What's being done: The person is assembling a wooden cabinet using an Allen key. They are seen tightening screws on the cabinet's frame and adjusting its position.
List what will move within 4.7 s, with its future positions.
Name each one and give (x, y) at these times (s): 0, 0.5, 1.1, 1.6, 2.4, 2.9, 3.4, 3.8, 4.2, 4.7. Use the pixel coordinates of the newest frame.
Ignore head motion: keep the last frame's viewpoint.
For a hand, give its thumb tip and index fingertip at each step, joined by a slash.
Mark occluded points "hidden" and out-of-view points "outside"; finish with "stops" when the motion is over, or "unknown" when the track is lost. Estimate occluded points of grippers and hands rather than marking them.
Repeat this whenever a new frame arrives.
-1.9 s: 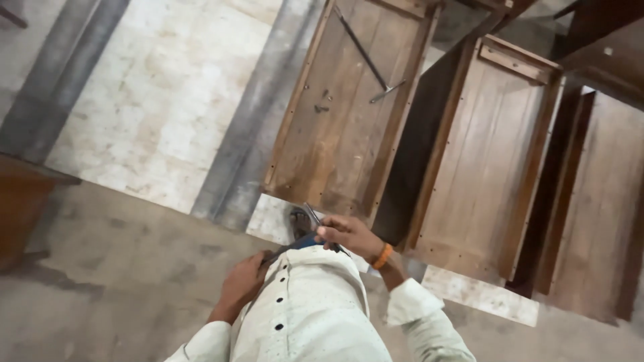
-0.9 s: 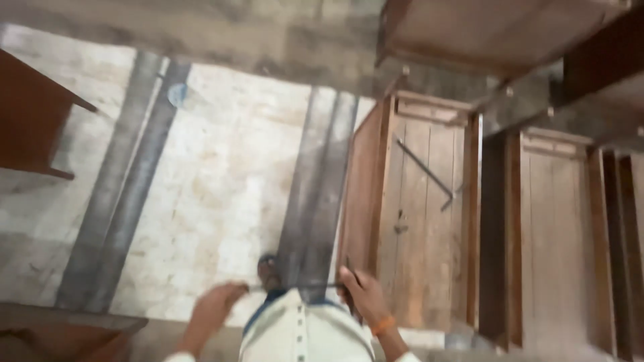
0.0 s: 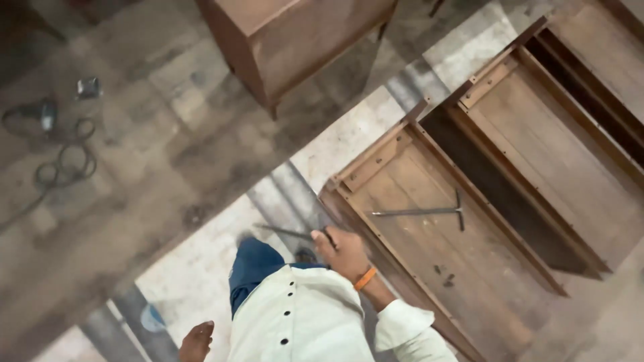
black T-handle Allen key: (300, 236) (332, 123) (479, 45) (502, 43) (507, 50) (508, 47) (509, 45) (513, 41) (504, 60) (529, 55)
left hand: (214, 316)/(214, 318) (197, 152)/(195, 151) (315, 39)/(314, 41) outside/(381, 0) (471, 11)/(463, 14) (541, 25)/(532, 33) (541, 25)/(529, 36) (547, 23)/(533, 34) (547, 23)/(534, 35) (552, 21)/(538, 33)
right hand: (314, 231)/(324, 243) (336, 135)/(330, 146) (477, 53)/(472, 59) (508, 45)/(491, 48) (509, 51)/(496, 51) (507, 41)/(498, 41) (506, 37)/(498, 37) (510, 35)/(502, 31) (504, 62)/(497, 60) (538, 61)/(526, 64)

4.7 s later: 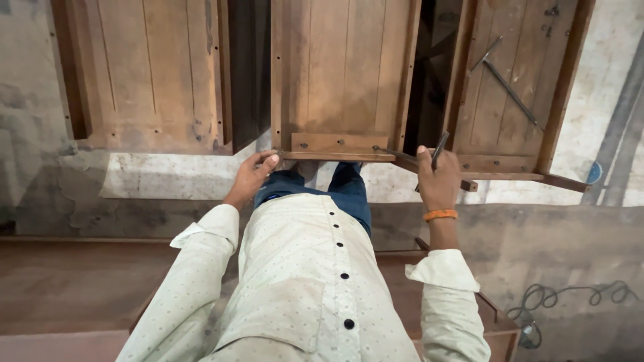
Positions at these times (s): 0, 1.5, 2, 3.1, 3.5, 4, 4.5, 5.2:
black T-handle Allen key: (415, 159) (409, 160) (406, 153) (424, 165) (396, 158) (404, 163) (413, 159) (403, 148)
left hand: (275, 158)/(275, 154) (405, 166)/(405, 161) (404, 158)/(401, 151) (435, 180)/(459, 161) (413, 143)/(399, 147) (425, 180)/(425, 159) (338, 162)/(336, 151) (287, 165)/(282, 152)
right hand: (424, 147)/(429, 154) (424, 170)/(423, 152) (421, 174)/(424, 160) (400, 166)/(412, 152) (393, 155)/(397, 149) (395, 152)/(396, 143) (410, 153)/(415, 147) (415, 140)/(418, 142)

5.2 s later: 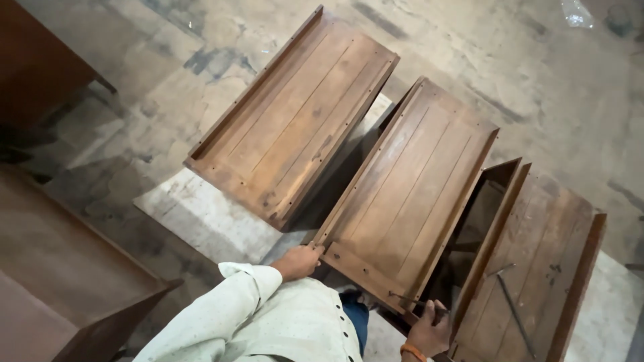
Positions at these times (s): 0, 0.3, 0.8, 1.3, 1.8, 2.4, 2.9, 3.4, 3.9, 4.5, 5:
black T-handle Allen key: (421, 304) (427, 306) (422, 305) (424, 309) (431, 304) (425, 316) (405, 302) (403, 298) (395, 288) (386, 286) (396, 283)
left hand: (319, 264)/(320, 252) (316, 265)/(319, 252) (316, 263)/(317, 254) (316, 264)/(320, 249) (314, 264)/(319, 248) (315, 265)/(319, 251) (315, 265)/(319, 251) (315, 263)/(319, 250) (314, 264)/(318, 251) (379, 290)/(382, 276) (379, 289)/(384, 283)
right hand: (434, 302)/(435, 306) (431, 300)/(435, 306) (431, 306)/(437, 310) (431, 304)/(437, 307) (443, 306)/(446, 304) (436, 318)/(439, 319) (412, 307)/(412, 306) (412, 303)/(412, 303) (395, 288)/(397, 282) (383, 287)/(391, 277) (405, 284)/(403, 282)

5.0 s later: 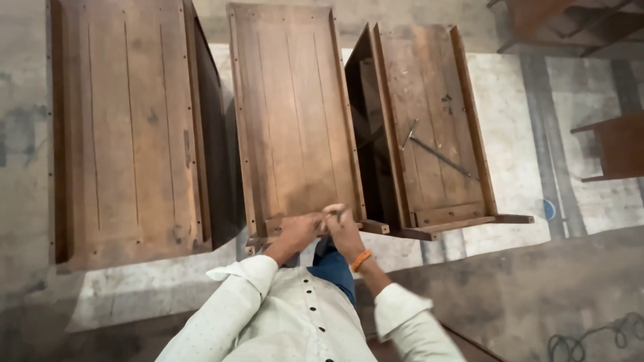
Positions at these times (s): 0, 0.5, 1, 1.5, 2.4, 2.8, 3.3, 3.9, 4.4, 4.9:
left hand: (324, 228)/(326, 219) (321, 217)/(324, 210) (325, 221)/(319, 219) (323, 226)/(321, 219) (293, 235)/(287, 222) (260, 253)/(252, 242) stops
right hand: (336, 212)/(333, 211) (330, 217)/(321, 196) (319, 220)/(326, 212) (320, 220)/(326, 215) (326, 214)/(330, 209) (328, 216)/(333, 210) (329, 217)/(337, 213) (333, 216)/(337, 210) (333, 213)/(338, 211) (330, 215)/(332, 208)

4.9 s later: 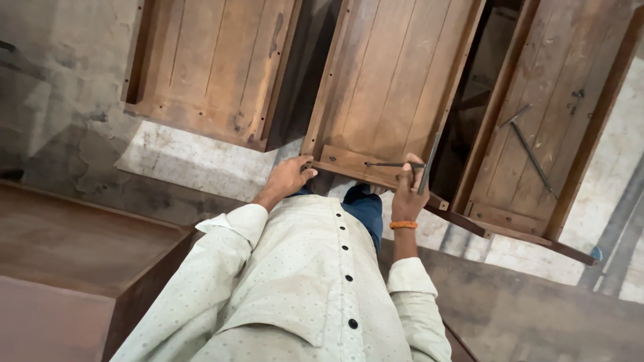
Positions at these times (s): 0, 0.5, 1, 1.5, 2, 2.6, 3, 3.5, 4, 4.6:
black T-handle Allen key: (401, 165) (400, 168) (401, 168) (382, 168) (376, 170) (342, 182) (346, 167) (330, 161) (334, 183) (331, 173)
left hand: (315, 171)/(309, 156) (315, 172)/(310, 158) (314, 172)/(311, 157) (314, 171)/(310, 156) (315, 171)/(311, 155) (327, 182)/(337, 159) (338, 167)/(337, 162) (332, 170)/(337, 166) (334, 170)/(339, 160) (327, 163)/(331, 161)
right hand: (405, 164)/(409, 158) (407, 165)/(412, 164) (404, 165)/(409, 160) (387, 168)/(391, 165) (382, 169)/(383, 167) (338, 179)/(339, 172) (359, 158)/(355, 154) (341, 178)/(335, 170) (334, 184)/(341, 163) (351, 175)/(344, 152)

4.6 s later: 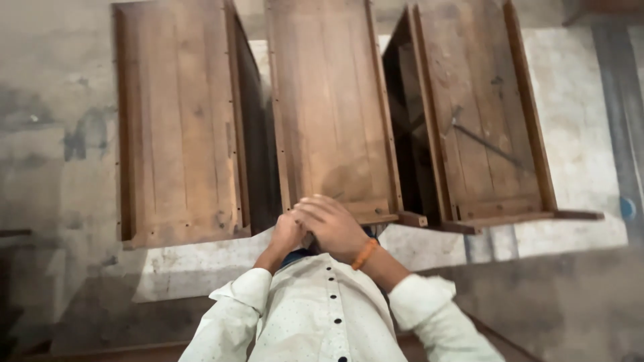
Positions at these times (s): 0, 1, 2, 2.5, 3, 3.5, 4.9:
black T-handle Allen key: (305, 231) (316, 209) (331, 203) (331, 197) (327, 209) (310, 208) (279, 217)
left hand: (306, 223)/(309, 220) (317, 212)/(313, 206) (327, 209)/(324, 200) (332, 212)/(327, 203) (328, 216)/(326, 201) (316, 212)/(315, 202) (284, 228)/(276, 229)
right hand: (310, 226)/(295, 210) (320, 208)/(318, 205) (328, 198)/(327, 189) (334, 204)/(332, 197) (333, 209)/(332, 204) (371, 235)/(374, 229) (375, 205)/(376, 201)

